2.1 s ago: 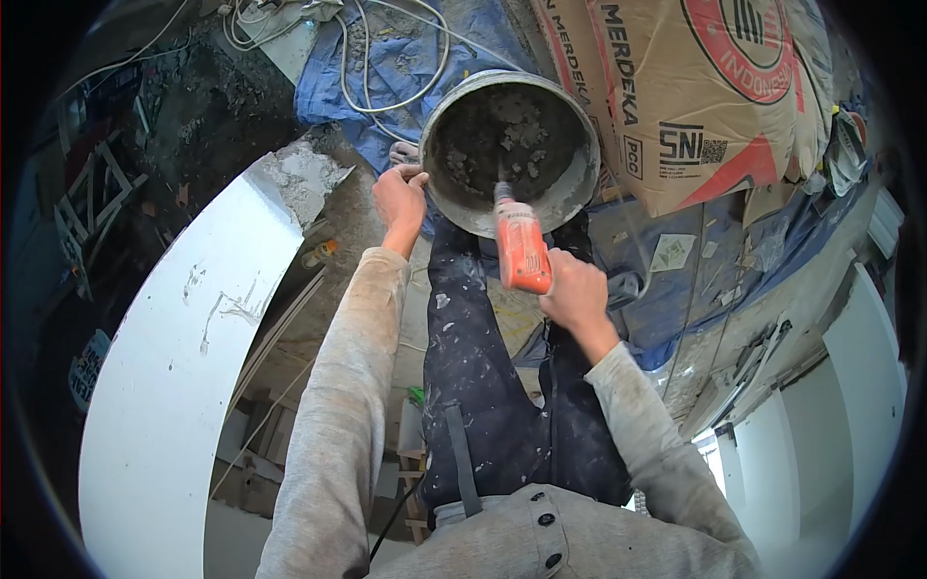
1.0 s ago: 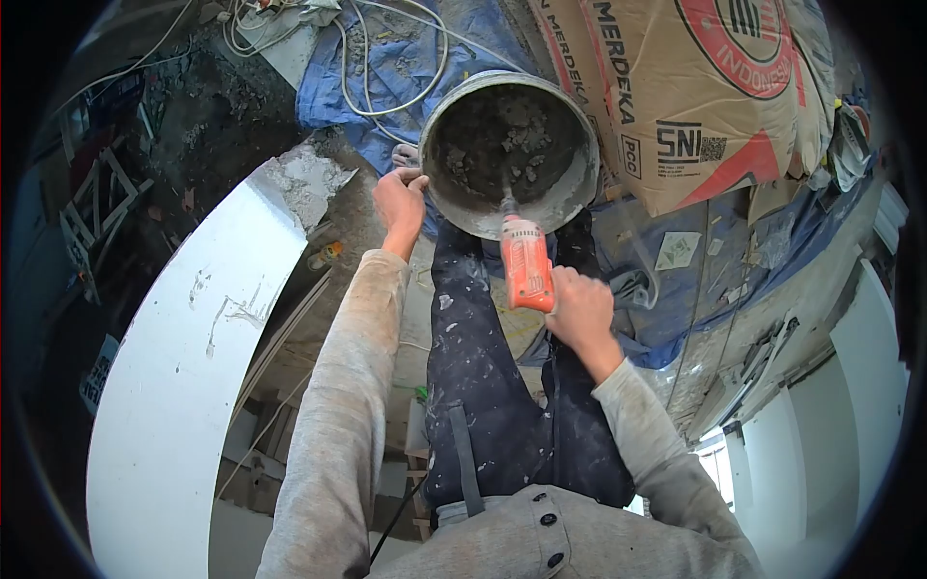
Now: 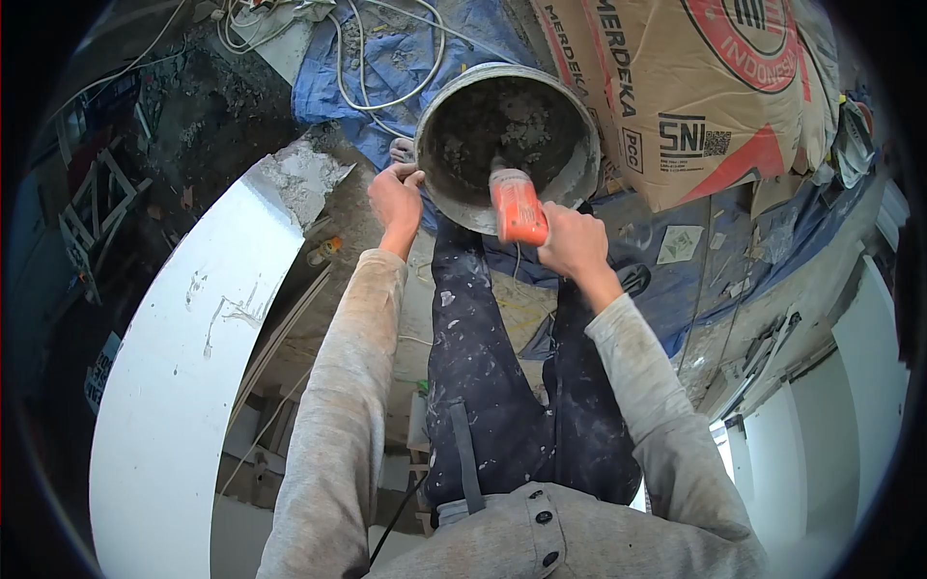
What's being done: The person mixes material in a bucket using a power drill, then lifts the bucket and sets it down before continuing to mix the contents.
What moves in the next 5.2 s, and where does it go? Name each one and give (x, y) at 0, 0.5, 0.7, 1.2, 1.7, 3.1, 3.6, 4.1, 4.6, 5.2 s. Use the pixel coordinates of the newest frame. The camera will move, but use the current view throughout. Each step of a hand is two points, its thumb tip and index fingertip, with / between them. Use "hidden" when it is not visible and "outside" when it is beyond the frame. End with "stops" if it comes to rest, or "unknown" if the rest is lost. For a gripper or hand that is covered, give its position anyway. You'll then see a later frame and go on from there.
orange power drill with mixing attachment: (517, 207) (524, 257) (521, 235) (519, 267) (509, 226) (512, 260) (514, 261) (519, 255) (521, 254) (530, 248)
right hand: (550, 239)/(552, 222) (559, 290)/(561, 278) (553, 268)/(556, 255) (556, 299)/(560, 285) (536, 262)/(543, 249) (546, 293)/(550, 279) (543, 292)/(551, 278) (549, 290)/(555, 274) (553, 290)/(558, 271) (562, 285)/(567, 267)

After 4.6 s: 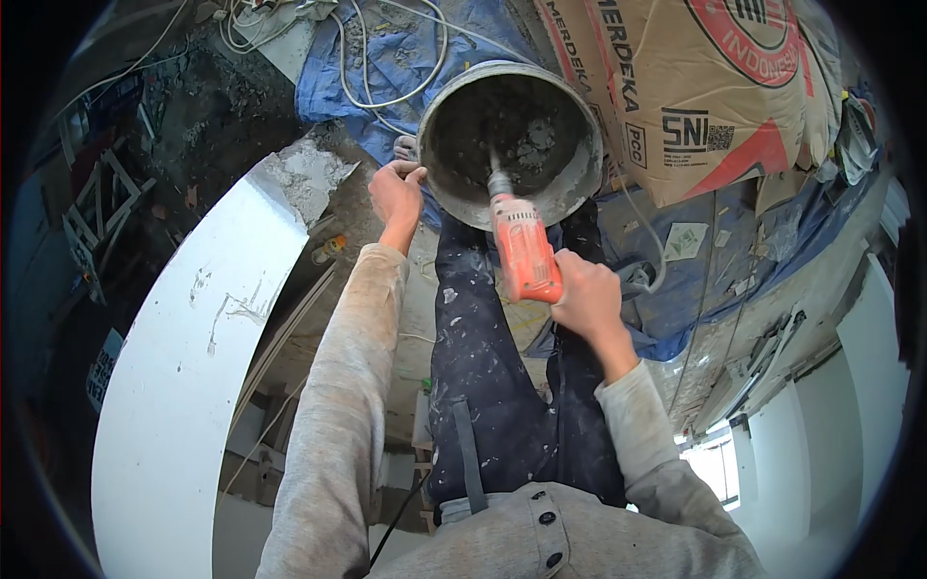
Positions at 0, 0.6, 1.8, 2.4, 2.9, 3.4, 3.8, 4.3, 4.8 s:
orange power drill with mixing attachment: (524, 250) (533, 244) (547, 239) (535, 235) (521, 234) (525, 251) (525, 260) (526, 270) (518, 271)
right hand: (557, 286)/(562, 268) (566, 281)/(571, 263) (579, 278)/(578, 259) (569, 270)/(569, 250) (556, 271)/(556, 252) (560, 287)/(557, 267) (561, 294)/(559, 277) (564, 307)/(560, 284) (557, 304)/(556, 285)

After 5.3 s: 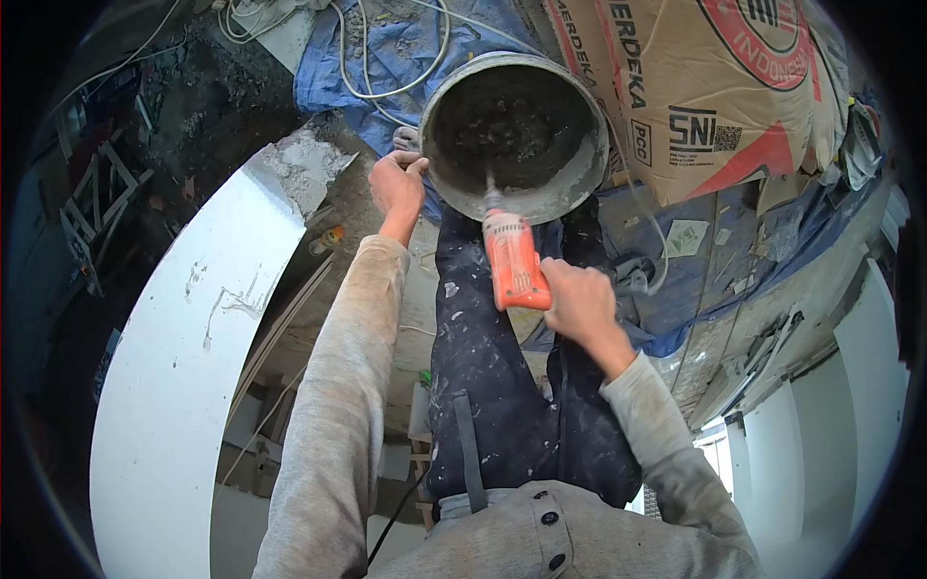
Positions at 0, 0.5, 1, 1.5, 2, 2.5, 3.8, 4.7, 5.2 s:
orange power drill with mixing attachment: (513, 261) (515, 259) (518, 261) (516, 261) (519, 257) (521, 254) (531, 260) (527, 238) (530, 258)
right hand: (554, 294)/(551, 275) (556, 289)/(556, 272) (559, 294)/(555, 275) (558, 295)/(554, 275) (560, 292)/(551, 269) (560, 292)/(550, 269) (562, 305)/(566, 282) (565, 273)/(559, 243) (570, 292)/(568, 269)

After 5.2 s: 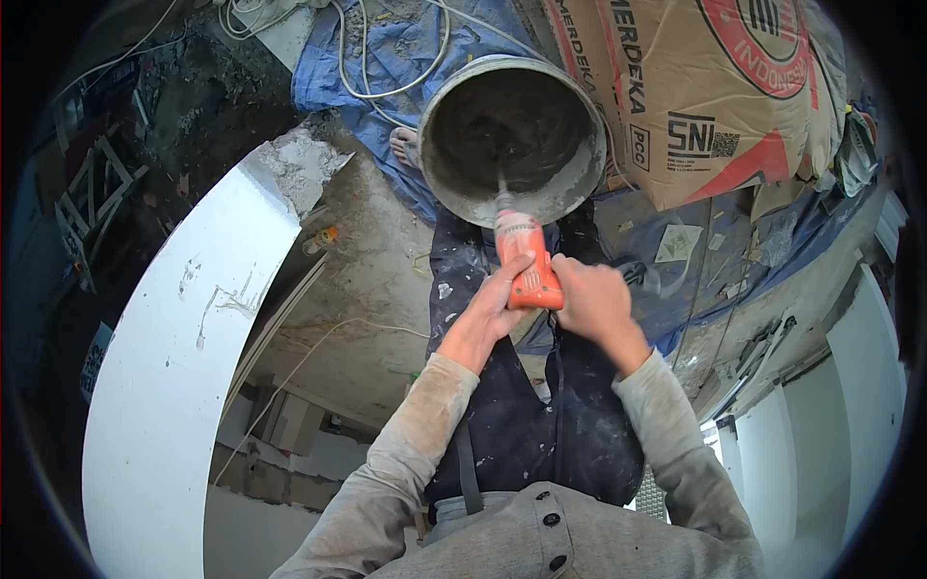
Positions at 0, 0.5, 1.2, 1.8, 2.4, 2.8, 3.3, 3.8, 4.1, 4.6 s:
orange power drill with mixing attachment: (526, 261) (524, 256) (528, 252) (530, 233) (538, 243) (539, 255) (534, 275) (523, 265) (552, 251) (549, 235)
left hand: (527, 251)/(537, 254) (534, 252)/(536, 253) (545, 254)/(545, 258) (542, 234)/(541, 234) (545, 236)/(551, 240) (546, 249)/(549, 253) (537, 261)/(546, 264) (532, 255)/(540, 257) (561, 248)/(564, 247) (553, 231)/(556, 232)
right hand: (565, 295)/(563, 272) (566, 288)/(563, 267) (571, 285)/(570, 266) (572, 271)/(570, 250) (580, 278)/(578, 259) (578, 290)/(576, 270) (575, 309)/(572, 289) (570, 299)/(565, 280) (594, 293)/(593, 272) (591, 273)/(588, 251)

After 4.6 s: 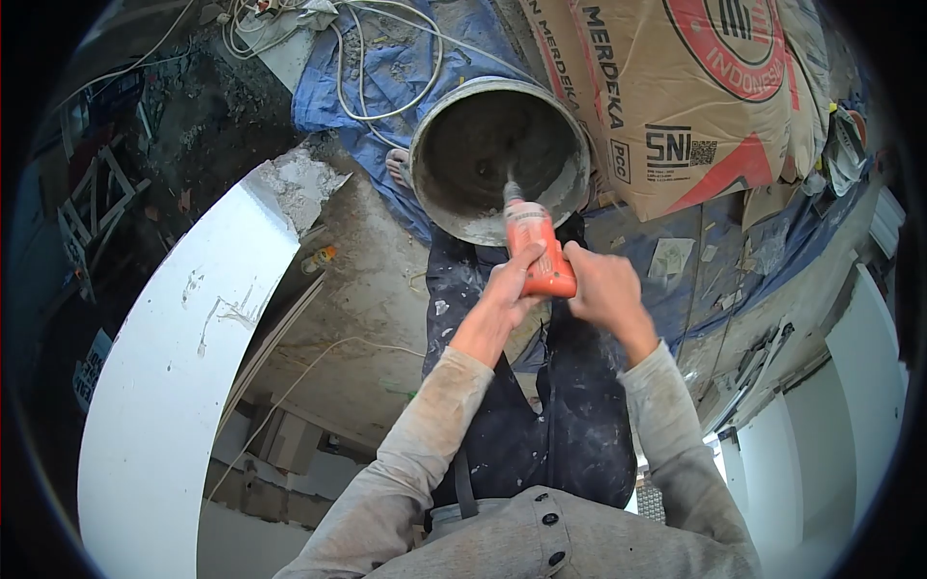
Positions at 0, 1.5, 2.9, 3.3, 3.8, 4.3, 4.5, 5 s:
orange power drill with mixing attachment: (536, 249) (512, 266) (523, 259) (520, 246) (514, 238) (508, 229) (507, 229) (516, 271)
left hand: (539, 245)/(544, 247) (517, 251)/(524, 256) (531, 246)/(537, 250) (531, 238)/(533, 243) (522, 234)/(527, 238) (513, 224)/(518, 231) (512, 224)/(518, 230) (521, 273)/(531, 276)
right hand: (577, 285)/(573, 263) (551, 295)/(547, 273) (570, 283)/(565, 267) (568, 271)/(563, 254) (555, 266)/(553, 249) (546, 257)/(543, 238) (545, 255)/(540, 236) (557, 301)/(551, 283)

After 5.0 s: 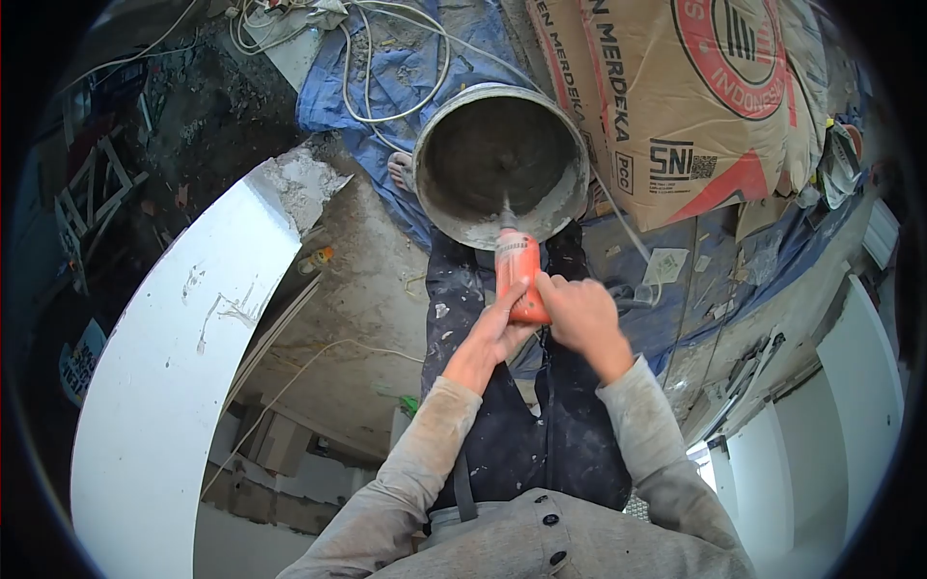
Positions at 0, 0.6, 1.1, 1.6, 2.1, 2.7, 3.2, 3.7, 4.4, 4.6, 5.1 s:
orange power drill with mixing attachment: (519, 276) (507, 282) (524, 266) (546, 274) (539, 296) (507, 309) (496, 299) (535, 248) (539, 243) (538, 251) (523, 265)
left hand: (524, 278)/(532, 282) (511, 271)/(521, 272) (532, 260)/(537, 262) (555, 270)/(557, 276) (545, 297)/(551, 304) (509, 297)/(521, 299) (498, 288)/(510, 290) (541, 240)/(544, 246) (547, 232)/(542, 244) (545, 239)/(543, 251) (527, 261)/(528, 269)
right hand: (558, 306)/(553, 289) (551, 306)/(545, 291) (569, 297)/(565, 280) (587, 307)/(585, 289) (578, 331)/(574, 311) (550, 338)/(543, 319) (542, 326)/(538, 312) (580, 285)/(576, 264) (569, 284)/(569, 256) (570, 288)/(570, 265) (557, 299)/(556, 276)

